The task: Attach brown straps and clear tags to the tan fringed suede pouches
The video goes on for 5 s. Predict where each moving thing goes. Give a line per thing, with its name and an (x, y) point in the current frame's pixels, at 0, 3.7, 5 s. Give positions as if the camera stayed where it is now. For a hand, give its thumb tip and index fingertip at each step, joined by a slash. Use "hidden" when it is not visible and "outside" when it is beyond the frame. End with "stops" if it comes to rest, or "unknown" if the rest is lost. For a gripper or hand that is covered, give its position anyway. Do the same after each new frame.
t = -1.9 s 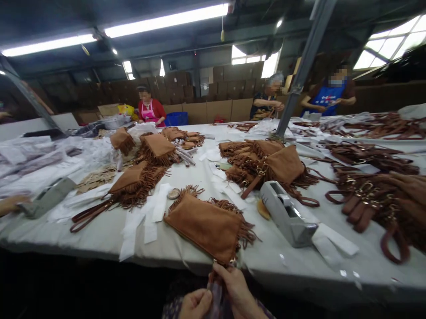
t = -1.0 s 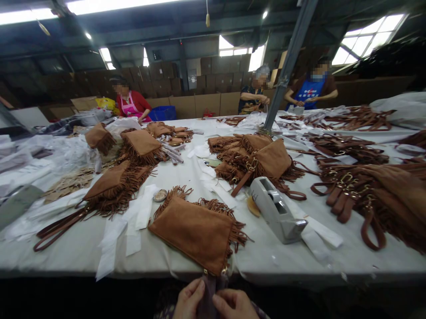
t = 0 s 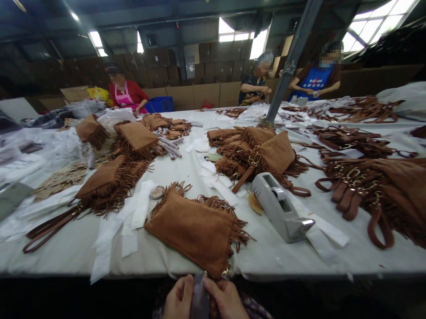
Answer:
translucent white wrapping strip: (200, 297) (203, 287) (200, 287)
left hand: (195, 274)/(201, 286) (204, 283)/(206, 299) (200, 276)/(207, 285)
right hand: (206, 273)/(211, 298) (281, 278)/(282, 289) (204, 274)/(207, 291)

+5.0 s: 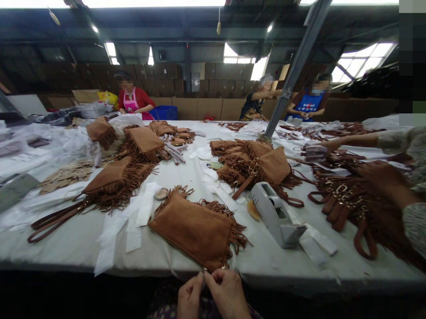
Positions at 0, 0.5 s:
right hand: (206, 271)/(208, 287) (213, 278)/(210, 284)

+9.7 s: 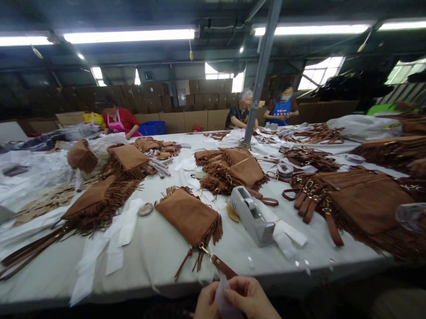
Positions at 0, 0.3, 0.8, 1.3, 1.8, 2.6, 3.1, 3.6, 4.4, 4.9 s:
tan fringed suede pouch with strap: (188, 215) (188, 215) (188, 215) (190, 216) (190, 221) (190, 221) (190, 222) (187, 232) (188, 237) (184, 235)
translucent white wrapping strip: (225, 298) (211, 305) (207, 304) (206, 307) (205, 313) (201, 303) (189, 295) (184, 316) (181, 303) (181, 302)
right hand: (222, 288)/(223, 295) (209, 299)/(212, 303) (204, 298)/(206, 303) (207, 301)/(209, 313) (204, 304)/(203, 316) (199, 277)/(192, 285) (201, 259)/(196, 275) (191, 266)/(191, 280) (197, 276)/(201, 284) (191, 271)/(199, 286)

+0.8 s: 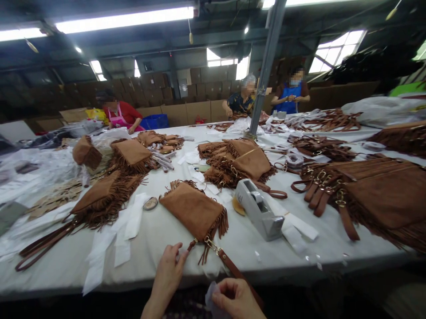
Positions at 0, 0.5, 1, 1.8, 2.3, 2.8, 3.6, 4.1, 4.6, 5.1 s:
tan fringed suede pouch with strap: (193, 209) (194, 211) (195, 217) (194, 217) (194, 217) (192, 227) (193, 232) stops
translucent white wrapping strip: (214, 300) (213, 302) (212, 308) (207, 298) (195, 290) (191, 310) (188, 297) (188, 296) (189, 297) (191, 283)
left hand: (187, 251)/(185, 246) (205, 256)/(202, 261) (208, 262)/(207, 264) (203, 261)/(207, 261) (200, 273)/(204, 285) (191, 301)/outside (192, 278)/(199, 288) (194, 269)/(195, 277) (192, 268)/(195, 274) (191, 280)/(198, 293)
right hand: (211, 294)/(213, 298) (214, 296)/(216, 307) (211, 300)/(210, 310) (205, 273)/(198, 279) (207, 255)/(202, 270) (197, 261)/(197, 274) (203, 271)/(207, 279) (197, 265)/(206, 281) (190, 274)/(198, 289) (191, 274)/(197, 294)

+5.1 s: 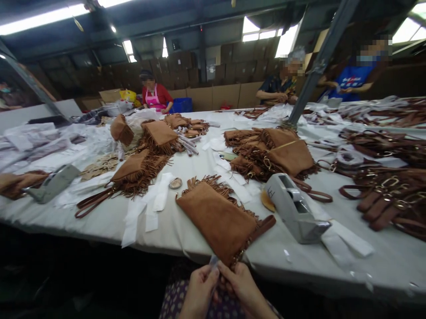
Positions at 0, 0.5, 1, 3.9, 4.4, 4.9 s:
translucent white wrapping strip: (214, 266) (213, 268) (213, 269) hidden (217, 273) (216, 274)

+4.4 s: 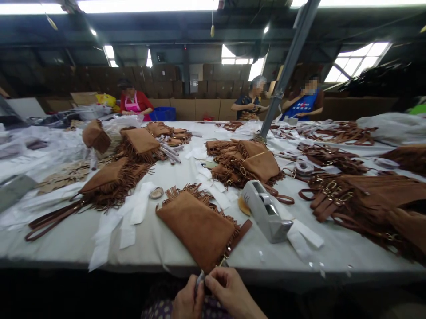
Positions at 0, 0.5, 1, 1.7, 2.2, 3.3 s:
left hand: (200, 282)/(201, 288) (198, 283)/(199, 286) (199, 279)/(200, 273) (202, 279)/(201, 295) (199, 278)/(202, 280) unknown
right hand: (205, 276)/(208, 289) (203, 273)/(205, 289) (204, 275)/(208, 290) (207, 276)/(215, 270) (217, 279)/(216, 277) (235, 261)/(234, 239)

